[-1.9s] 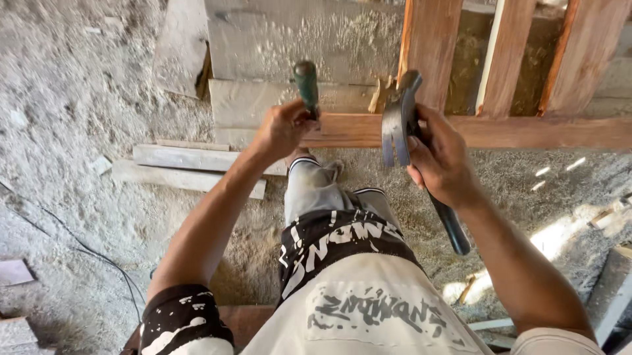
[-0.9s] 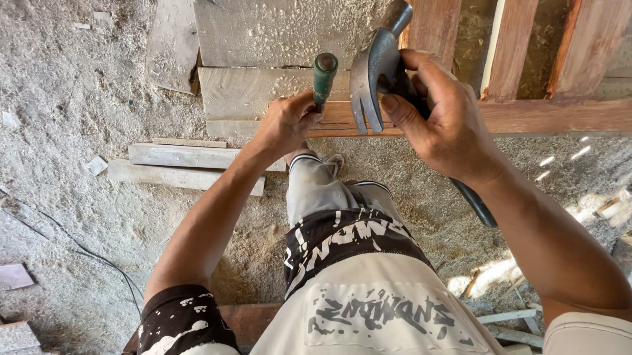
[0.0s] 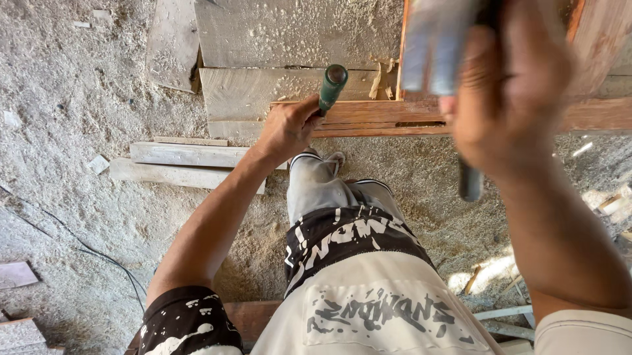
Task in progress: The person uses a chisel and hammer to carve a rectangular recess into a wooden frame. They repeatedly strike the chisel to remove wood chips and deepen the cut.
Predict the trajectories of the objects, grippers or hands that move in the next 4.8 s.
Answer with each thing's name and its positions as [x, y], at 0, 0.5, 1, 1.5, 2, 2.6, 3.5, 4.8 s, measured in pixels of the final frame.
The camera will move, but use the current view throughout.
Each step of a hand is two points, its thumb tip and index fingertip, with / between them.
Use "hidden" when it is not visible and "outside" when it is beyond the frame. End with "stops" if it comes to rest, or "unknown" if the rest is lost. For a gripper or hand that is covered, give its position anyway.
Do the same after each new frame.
green-handled chisel: [330, 92] [324, 96] [331, 92] [340, 93] [315, 90] [319, 90] [325, 93] [293, 80]
claw hammer with black handle: [459, 69] [373, 75] [453, 151] [473, 181] [451, 175] [444, 166] [400, 54] [466, 179]
left hand: [319, 113]/[322, 111] [321, 117]/[326, 110] [325, 113]/[327, 108] [324, 123]/[324, 121] [315, 118]/[315, 115] [314, 116]/[314, 117] [316, 124]/[317, 121] [306, 115]/[308, 110]
right hand: [447, 46]/[420, 44] [377, 80]/[377, 26] [454, 100]/[443, 109] [480, 150]/[468, 159] [455, 145]/[442, 143] [437, 133]/[425, 111] [378, 61]/[365, 42] [470, 147]/[456, 137]

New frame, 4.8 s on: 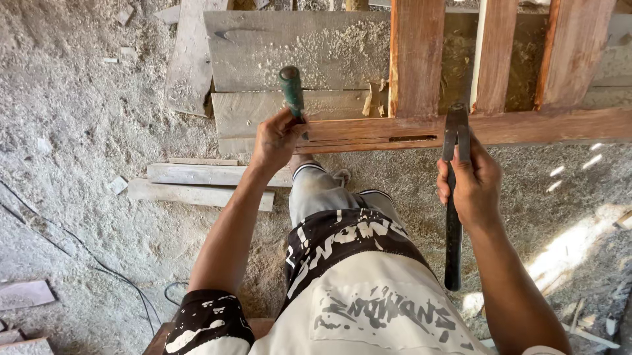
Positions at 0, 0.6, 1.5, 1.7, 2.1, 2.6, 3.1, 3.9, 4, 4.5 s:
green-handled chisel: [293, 95] [309, 100] [319, 112] [322, 111] [263, 111] [293, 104] [297, 107] [303, 110] [303, 112] [304, 122]
claw hammer with black handle: [455, 179] [440, 172] [373, 96] [362, 91] [447, 145] [449, 168] [438, 165] [348, 67] [324, 107] [337, 104]
left hand: [306, 127]/[307, 122] [311, 129]/[308, 126] [312, 129]/[316, 126] [313, 133]/[317, 125] [289, 122]/[292, 121] [301, 131]/[302, 128] [302, 133]/[303, 130] [301, 134]/[303, 132] [297, 134]/[305, 123] [300, 133]/[305, 124]
right hand: [456, 150]/[444, 141] [435, 145]/[432, 115] [361, 82]/[353, 73] [360, 79]/[355, 53] [448, 103]/[434, 110] [452, 133]/[443, 145] [439, 134]/[425, 134] [350, 91]/[344, 45] [321, 111]/[307, 62] [336, 112]/[336, 69]

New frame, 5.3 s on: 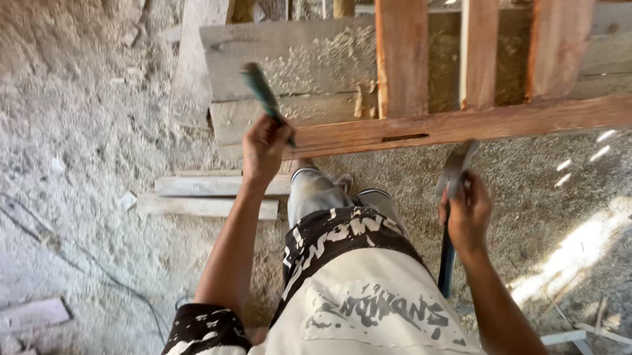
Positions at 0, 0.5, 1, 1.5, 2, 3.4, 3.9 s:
green-handled chisel: [267, 100] [346, 75] [333, 84] [252, 96] [283, 103] [289, 102] [290, 107]
claw hammer with black handle: [452, 202] [451, 250] [480, 239] [477, 235] [434, 231] [421, 220] [395, 78]
left hand: [288, 131]/[288, 129] [356, 95]/[358, 99] [358, 112]/[359, 97] [275, 129]/[276, 121] [287, 128]/[287, 122] [289, 130]/[288, 125] [289, 130]/[290, 126]
right hand: [455, 184]/[450, 178] [444, 246]/[444, 239] [486, 218]/[484, 210] [470, 226]/[466, 220] [427, 222]/[427, 213] [415, 213]/[413, 203] [397, 48]/[378, 44]

